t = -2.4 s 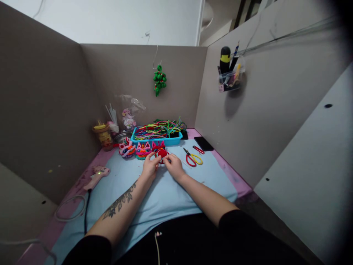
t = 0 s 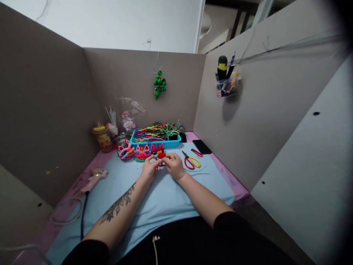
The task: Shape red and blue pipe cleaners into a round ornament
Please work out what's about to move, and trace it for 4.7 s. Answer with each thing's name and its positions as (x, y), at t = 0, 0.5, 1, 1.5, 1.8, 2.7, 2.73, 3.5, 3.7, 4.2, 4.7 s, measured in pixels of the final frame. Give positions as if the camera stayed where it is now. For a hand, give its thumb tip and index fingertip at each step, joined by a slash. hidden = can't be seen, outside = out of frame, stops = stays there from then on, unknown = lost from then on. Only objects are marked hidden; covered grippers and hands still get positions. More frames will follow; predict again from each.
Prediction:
left hand: (162, 158)/(155, 155) (164, 159)/(154, 154) (162, 160)/(154, 153) (163, 162)/(156, 155) (161, 160)/(156, 155) (161, 160)/(155, 156) (161, 160)/(155, 156) (162, 159)/(155, 155) (162, 160)/(156, 155) (161, 159)/(156, 156) (154, 156)/(151, 153)

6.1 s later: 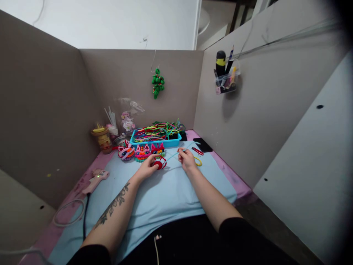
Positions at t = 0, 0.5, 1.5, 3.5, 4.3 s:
light blue pipe cleaner: (174, 155) (172, 155) (173, 160) (168, 166) (167, 169)
left hand: (160, 166)/(160, 157) (156, 164)/(156, 156) (156, 171)/(158, 161) (155, 169)/(155, 168) (157, 169)/(156, 167)
right hand: (179, 149)/(179, 150) (179, 153)/(179, 148) (181, 150)/(179, 150) (172, 162)/(169, 163) (170, 162)/(169, 163)

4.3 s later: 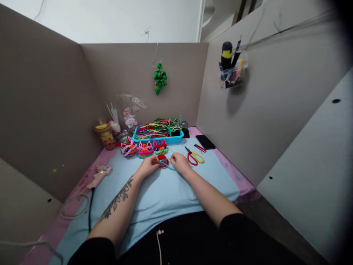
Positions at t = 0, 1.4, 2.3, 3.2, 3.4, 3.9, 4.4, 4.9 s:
red pipe cleaner ornament: (163, 160) (164, 159) (162, 155) (164, 156) (162, 155) stops
light blue pipe cleaner: (169, 166) (169, 167) (161, 169) (170, 161) (169, 160) (162, 167) stops

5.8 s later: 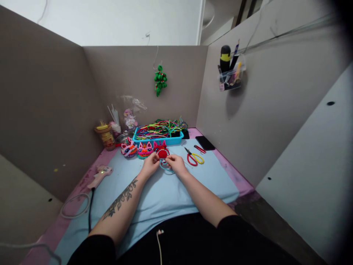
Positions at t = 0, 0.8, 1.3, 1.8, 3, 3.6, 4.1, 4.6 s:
light blue pipe cleaner: (165, 169) (165, 170) (165, 169) (164, 168) (167, 165) (165, 167) (165, 163) (165, 162)

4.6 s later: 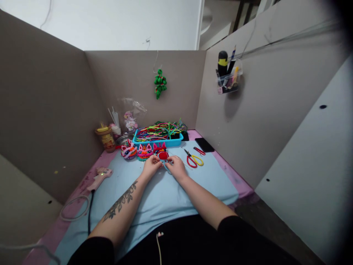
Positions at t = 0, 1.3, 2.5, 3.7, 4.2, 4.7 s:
light blue pipe cleaner: (165, 164) hidden (164, 159) (168, 159) (166, 156) (166, 148)
right hand: (167, 163)/(167, 162) (158, 158)/(152, 154) (169, 161)/(167, 158) (168, 161)/(165, 161) (170, 160)/(165, 154) (166, 160)/(162, 157)

